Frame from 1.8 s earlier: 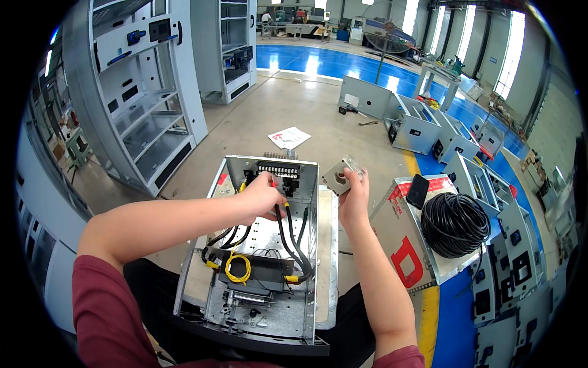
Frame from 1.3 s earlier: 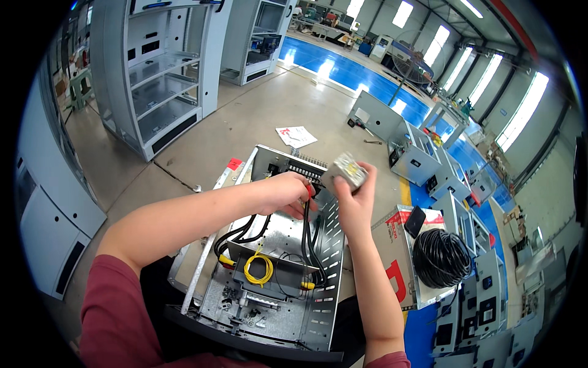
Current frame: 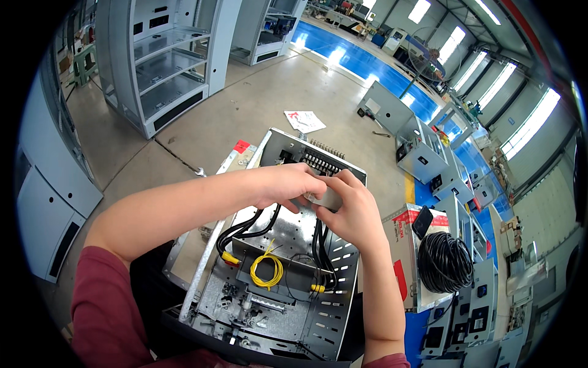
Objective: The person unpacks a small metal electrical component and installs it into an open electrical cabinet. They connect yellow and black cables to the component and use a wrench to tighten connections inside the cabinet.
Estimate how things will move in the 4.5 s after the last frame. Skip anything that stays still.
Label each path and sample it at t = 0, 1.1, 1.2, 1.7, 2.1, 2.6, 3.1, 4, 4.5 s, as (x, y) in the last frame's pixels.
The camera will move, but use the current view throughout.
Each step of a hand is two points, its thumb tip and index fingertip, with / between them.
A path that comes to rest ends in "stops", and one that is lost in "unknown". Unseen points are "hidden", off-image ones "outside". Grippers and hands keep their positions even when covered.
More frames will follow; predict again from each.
small grey box-shaped electrical component: (324, 196) (314, 213) (314, 213) (314, 210) (326, 207) (310, 209) (314, 210) stops
left hand: (323, 190)/(320, 193) (289, 206)/(298, 208) (289, 207)/(298, 207) (297, 220)/(301, 204) (316, 201)/(314, 192) (291, 219)/(295, 202) (305, 227)/(311, 201) (301, 230)/(299, 214) (303, 229)/(298, 214)
right hand: (322, 209)/(322, 183) (315, 224)/(324, 209) (315, 224)/(323, 208) (317, 222)/(322, 202) (321, 213)/(326, 198) (331, 209)/(327, 206) (339, 195)/(335, 194) stops

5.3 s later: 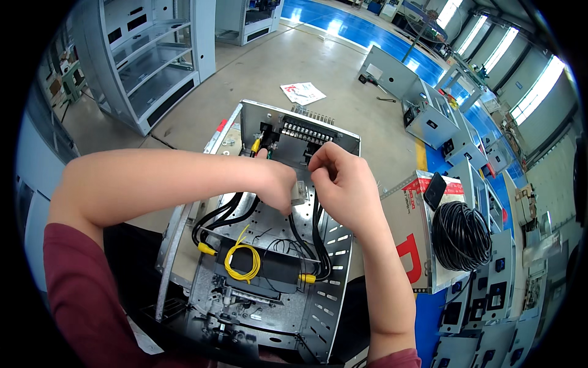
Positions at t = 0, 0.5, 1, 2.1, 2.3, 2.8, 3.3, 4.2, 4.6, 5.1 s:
small grey box-shaped electrical component: (299, 192) (304, 195) (306, 194) (308, 199) (300, 201) (300, 200) (306, 201) (289, 199) stops
left hand: (283, 213)/(270, 202) (287, 214)/(286, 198) (290, 212)/(288, 193) (292, 219)/(296, 196) (280, 215)/(284, 193) (275, 224)/(274, 189) (289, 213)/(289, 194) (216, 196)/(225, 193) (216, 195)/(224, 190) (215, 195)/(224, 188)
right hand: (323, 171)/(320, 171) (324, 171)/(320, 171) (327, 167)/(322, 167) (334, 156)/(326, 157) (332, 157)/(325, 158) (330, 158)/(324, 159) (333, 160)/(326, 160) (373, 137)/(354, 160) (355, 141)/(345, 165) (345, 148)/(340, 169)

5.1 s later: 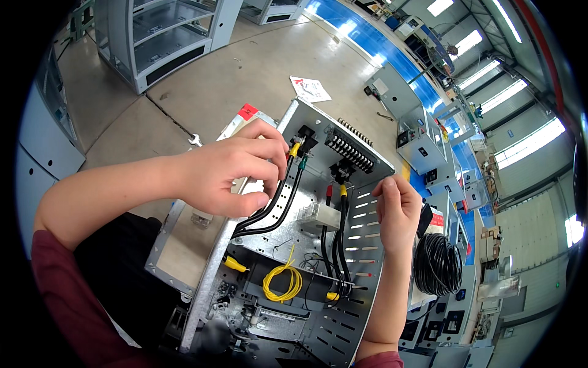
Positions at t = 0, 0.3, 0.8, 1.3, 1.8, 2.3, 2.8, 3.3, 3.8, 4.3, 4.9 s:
right hand: (387, 178)/(376, 196) (385, 179)/(375, 197) (380, 180)/(372, 199) (378, 180)/(370, 199) (376, 181)/(369, 199) (375, 182)/(368, 200) (374, 182)/(368, 200) (342, 208)/(347, 197) (324, 231)/(333, 212) (321, 231)/(330, 215) (323, 237)/(330, 220)

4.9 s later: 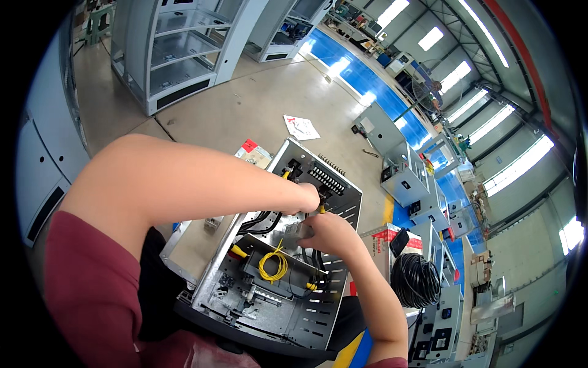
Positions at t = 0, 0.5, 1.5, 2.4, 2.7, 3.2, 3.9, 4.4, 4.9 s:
black cable with red end sleeve: (304, 249) (292, 249) (296, 213) (296, 211) (291, 208) (295, 212) stops
left hand: (304, 204)/(300, 210) (300, 196)/(303, 202) (298, 190)/(305, 194) (298, 190)/(303, 194) (294, 191)/(299, 193) (298, 194)/(302, 197) (298, 192)/(304, 194) (296, 192)/(300, 194) (313, 180)/(303, 183)
right hand: (300, 244)/(307, 232) (300, 223)/(300, 216) (310, 200)/(308, 200) (309, 194)/(307, 195) (308, 193)/(307, 194) (310, 195)/(308, 196) stops

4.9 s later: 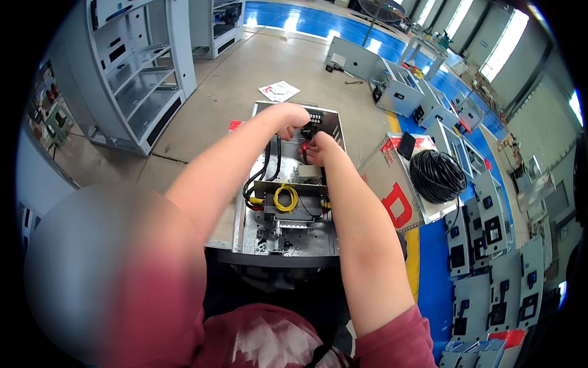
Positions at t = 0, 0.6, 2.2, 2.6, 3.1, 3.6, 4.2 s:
small metal fastener: hidden hidden (247, 136) (250, 108) hidden hidden hidden
left hand: (300, 124)/(295, 130) (236, 135)/(237, 133) (242, 138)/(246, 137) (245, 112)/(253, 111) (312, 140)/(314, 142) (297, 134)/(298, 133) (295, 136)/(299, 139)
right hand: (311, 141)/(307, 141) (317, 138)/(318, 140) (309, 140)/(311, 142) (313, 134)/(310, 140) (315, 135)/(307, 137) (309, 130)/(308, 131) (309, 129)/(303, 133)

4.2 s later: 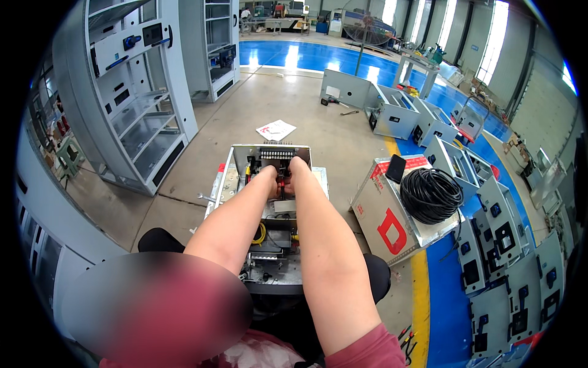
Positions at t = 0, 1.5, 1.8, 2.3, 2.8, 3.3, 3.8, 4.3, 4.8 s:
left hand: (276, 174)/(279, 176) (274, 161)/(272, 154) (200, 151)/(199, 154) (234, 178)/(233, 179) (236, 185)/(237, 182) (228, 141)/(229, 140) (282, 171)/(284, 170) (276, 174)/(280, 173) (278, 177)/(280, 177)

